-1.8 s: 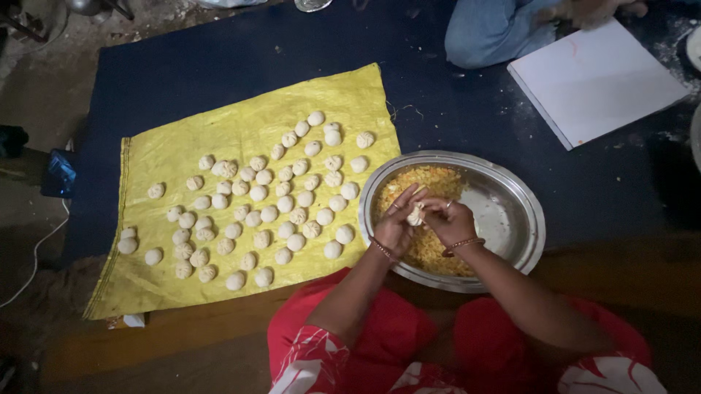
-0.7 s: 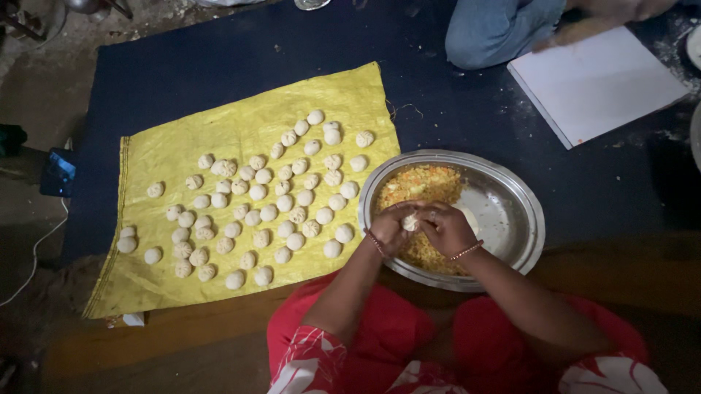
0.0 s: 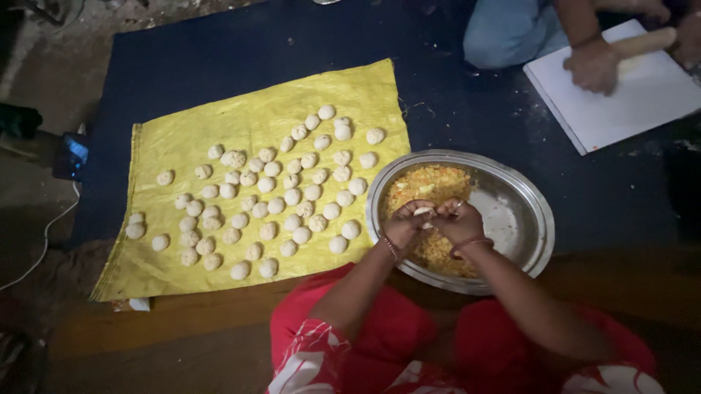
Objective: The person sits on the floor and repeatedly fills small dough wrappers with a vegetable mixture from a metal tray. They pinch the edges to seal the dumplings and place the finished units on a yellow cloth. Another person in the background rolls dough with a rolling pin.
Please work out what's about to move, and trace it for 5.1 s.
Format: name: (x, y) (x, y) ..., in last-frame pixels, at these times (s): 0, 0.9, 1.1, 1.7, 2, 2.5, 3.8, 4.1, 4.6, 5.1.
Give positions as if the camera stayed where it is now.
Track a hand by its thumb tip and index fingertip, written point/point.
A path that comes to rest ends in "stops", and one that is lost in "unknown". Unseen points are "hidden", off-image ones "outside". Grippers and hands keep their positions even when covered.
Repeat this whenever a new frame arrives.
small white dumpling: (424, 216) (182, 195) stops
white dough wrapper: (468, 227) (468, 227) (468, 227) (464, 227) (447, 216) (407, 198) (413, 226) (408, 223) (409, 220) (415, 226)
left hand: (430, 212)/(432, 206) (240, 181)/(244, 173) (348, 186)/(346, 173) (407, 214)/(418, 216) (412, 217)/(427, 221) (403, 196)/(409, 188) (410, 211)/(423, 212) (404, 208)/(416, 206) (403, 205)/(414, 201) (408, 206)/(421, 206)
right hand: (430, 215)/(439, 211) (447, 206)/(447, 204) (468, 198)/(467, 195) (473, 223)/(477, 220) (447, 215)/(450, 212) (454, 207)/(456, 207) (429, 228)/(421, 223) (450, 221)/(447, 221) (448, 254)/(448, 243) (444, 230)/(445, 216)

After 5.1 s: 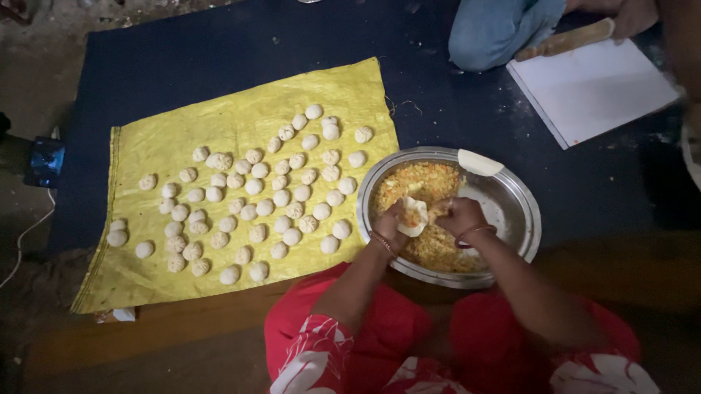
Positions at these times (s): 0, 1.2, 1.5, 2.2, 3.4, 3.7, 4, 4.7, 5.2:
white dough wrapper: (411, 217) (415, 214) (419, 217) (410, 209) (415, 212) (416, 215) (420, 216) (423, 225) (421, 222)
left hand: (400, 200)/(413, 200) (401, 196)/(418, 196) (409, 201)/(423, 201) (405, 198)/(415, 190) (422, 210)/(422, 199) (423, 213)/(423, 199) (422, 212)/(425, 204) (425, 220)/(424, 210) (423, 220)/(422, 211)
right hand: (436, 222)/(437, 209) (446, 215)/(432, 211) (434, 211)/(425, 207) (447, 225)/(453, 222) (433, 209)/(432, 195) (434, 213)/(433, 205) (437, 220)/(430, 209) (436, 224)/(435, 216) (435, 225)/(433, 217)

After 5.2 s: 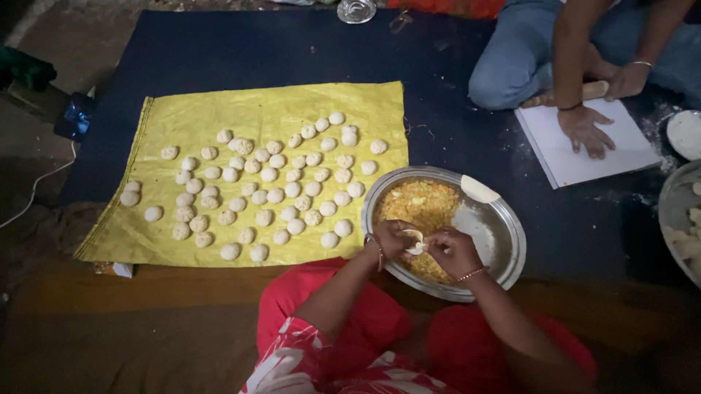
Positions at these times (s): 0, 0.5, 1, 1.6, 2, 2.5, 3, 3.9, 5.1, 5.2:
left hand: (416, 240)/(417, 232) (414, 239)/(416, 231) (414, 237)/(415, 230) (415, 241)/(413, 231) (410, 233)/(411, 229) (412, 235)/(415, 231) (418, 234)/(414, 231) (413, 223)/(424, 222) stops

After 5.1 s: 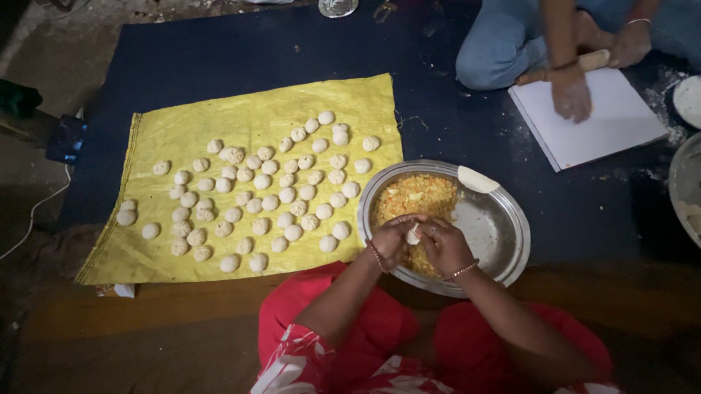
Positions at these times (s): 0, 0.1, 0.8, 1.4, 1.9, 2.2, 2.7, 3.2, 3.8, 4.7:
white dough wrapper: (413, 234) (414, 231) (413, 233) (417, 229) (412, 229) (390, 220) (266, 151) (240, 120) stops
white dough wrapper: (478, 180) (478, 180) (478, 180) (478, 180) (478, 180) (478, 180) (478, 180) (478, 180) (478, 180) (446, 182)
left hand: (412, 217)/(426, 217) (408, 215)/(424, 216) (413, 218)/(425, 219) (414, 218)/(425, 214) (416, 224)/(421, 217) (391, 212)/(395, 208) (237, 150)/(260, 144) (181, 141)/(211, 118) (413, 221)/(425, 225) (390, 205)/(414, 210)
right hand: (421, 233)/(418, 226) (423, 233)/(421, 224) (422, 237)/(418, 231) (426, 234)/(426, 228) (454, 211)/(453, 216) (450, 214)/(448, 218) (450, 218)/(449, 224) (450, 218)/(447, 220) (446, 222)/(448, 209) (443, 186)/(440, 175)

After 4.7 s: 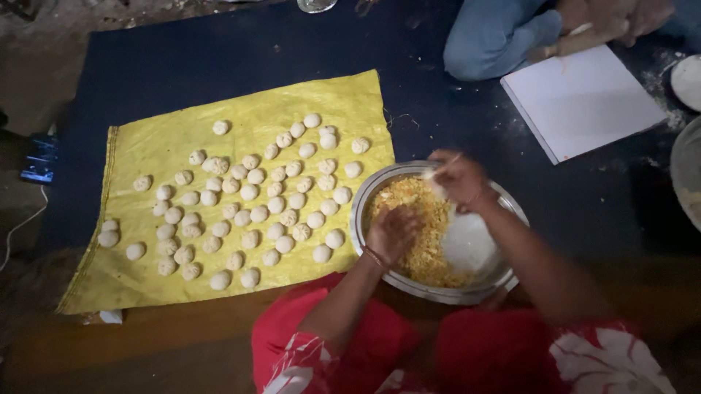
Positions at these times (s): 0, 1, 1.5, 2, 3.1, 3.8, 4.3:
white dough wrapper: (436, 178) (371, 212) (375, 224) (408, 227) (397, 217) stops
left hand: (382, 204)/(406, 207) (313, 185)/(364, 150) (316, 188)/(364, 150) (345, 186)/(400, 168) (388, 206)/(396, 201) (387, 207)/(393, 202) (389, 205)/(399, 202)
right hand: (434, 181)/(430, 170) (371, 253)/(368, 233) (411, 221)/(410, 207) (413, 226)/(406, 216) (447, 207)/(446, 194) (456, 223)/(451, 210) (460, 230)/(454, 224)

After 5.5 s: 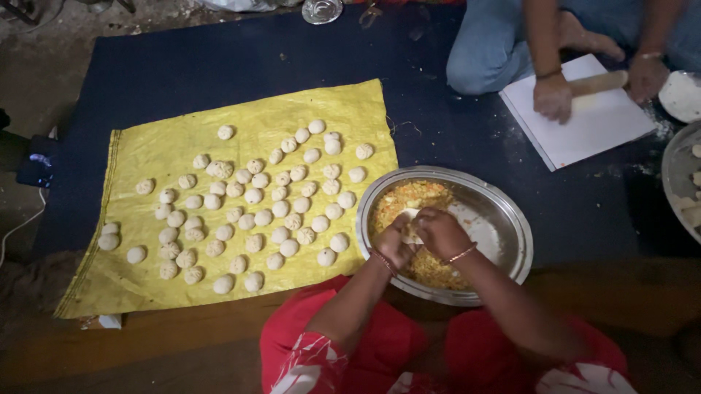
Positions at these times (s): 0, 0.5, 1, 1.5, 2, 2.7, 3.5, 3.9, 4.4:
left hand: (404, 215)/(416, 212) (394, 210)/(407, 209) (389, 211)/(398, 210) (396, 212)/(412, 211) (393, 210)/(410, 208) (395, 210)/(411, 211) (408, 214)/(409, 204) (404, 209)/(414, 206) (407, 210)/(416, 206)
right hand: (418, 229)/(415, 228) (464, 219)/(461, 216) (443, 227)/(442, 223) (422, 219)/(410, 217) (422, 216)/(415, 212) (410, 227)/(410, 220) (444, 203)/(439, 196) (434, 234)/(432, 215) (428, 220)/(427, 210)

